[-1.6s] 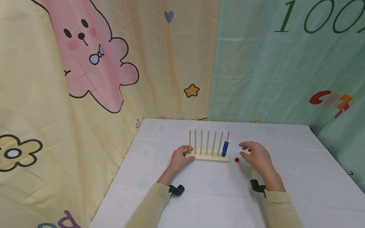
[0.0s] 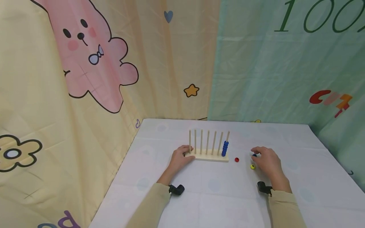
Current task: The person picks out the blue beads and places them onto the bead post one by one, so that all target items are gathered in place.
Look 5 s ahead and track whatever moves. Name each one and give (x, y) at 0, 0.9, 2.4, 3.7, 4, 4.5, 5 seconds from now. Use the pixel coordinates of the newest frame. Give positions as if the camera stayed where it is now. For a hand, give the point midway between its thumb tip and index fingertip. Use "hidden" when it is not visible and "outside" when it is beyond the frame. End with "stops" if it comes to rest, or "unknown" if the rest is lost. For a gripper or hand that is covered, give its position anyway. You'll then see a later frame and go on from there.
blue bead: (254, 155) (253, 157) (250, 153) (244, 142) (243, 140) (240, 138) (238, 135)
right hand: (252, 156) (253, 159) (248, 154) (241, 144) (240, 141) (239, 139) (236, 135)

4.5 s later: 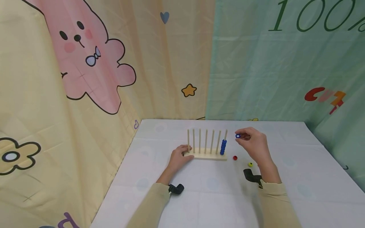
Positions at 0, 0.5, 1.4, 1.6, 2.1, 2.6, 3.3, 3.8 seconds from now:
blue bead: (238, 136) (236, 133) (230, 130) (229, 131) stops
right hand: (236, 137) (234, 134) (228, 131) (227, 131) stops

